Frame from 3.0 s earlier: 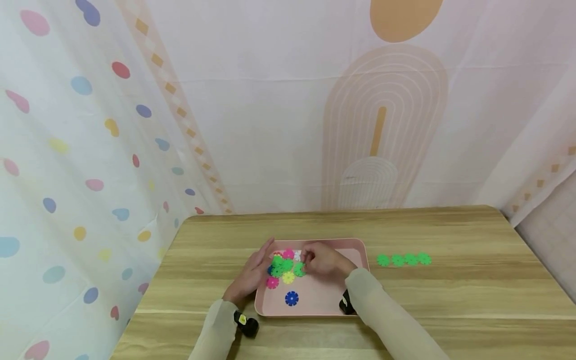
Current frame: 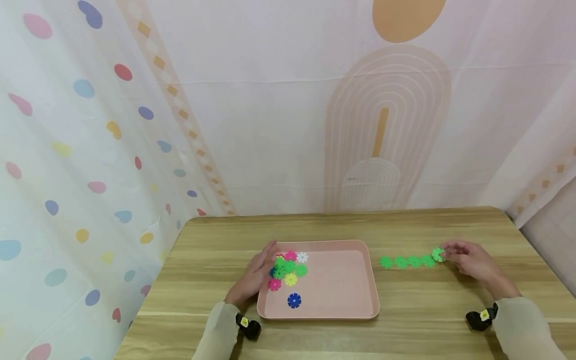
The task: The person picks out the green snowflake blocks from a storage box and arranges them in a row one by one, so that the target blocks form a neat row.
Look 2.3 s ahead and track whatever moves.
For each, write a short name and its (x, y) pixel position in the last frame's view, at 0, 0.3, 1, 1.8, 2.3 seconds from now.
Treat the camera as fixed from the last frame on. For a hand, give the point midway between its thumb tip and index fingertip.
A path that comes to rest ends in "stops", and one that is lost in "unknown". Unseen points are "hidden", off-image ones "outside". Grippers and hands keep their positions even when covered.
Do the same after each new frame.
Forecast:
right hand: (425, 249) (427, 252) (429, 254) (423, 245) (388, 231)

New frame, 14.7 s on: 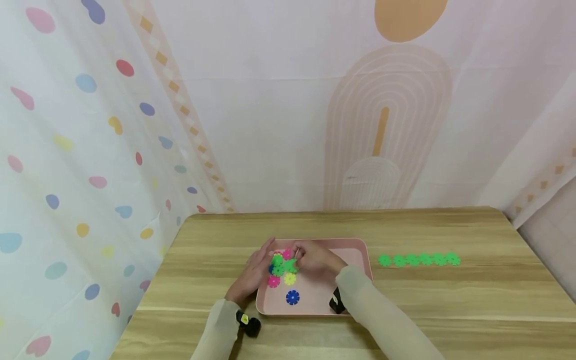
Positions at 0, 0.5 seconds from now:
green snowflake block: (292, 265) (299, 256)

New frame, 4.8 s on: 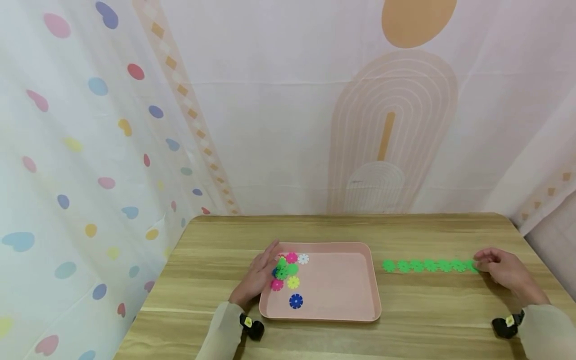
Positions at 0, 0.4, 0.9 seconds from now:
right hand: (460, 259) (446, 250) (399, 239)

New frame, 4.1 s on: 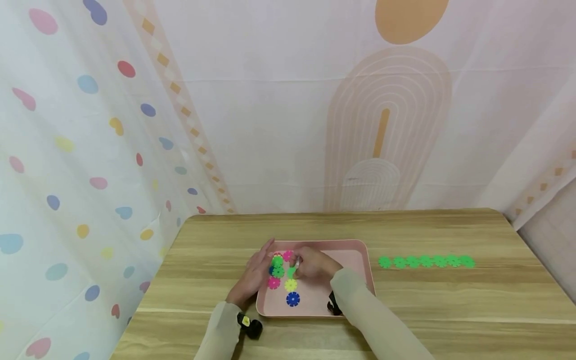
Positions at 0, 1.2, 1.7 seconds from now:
green snowflake block: (292, 271) (296, 272) (308, 265)
right hand: (280, 272) (284, 267) (293, 261)

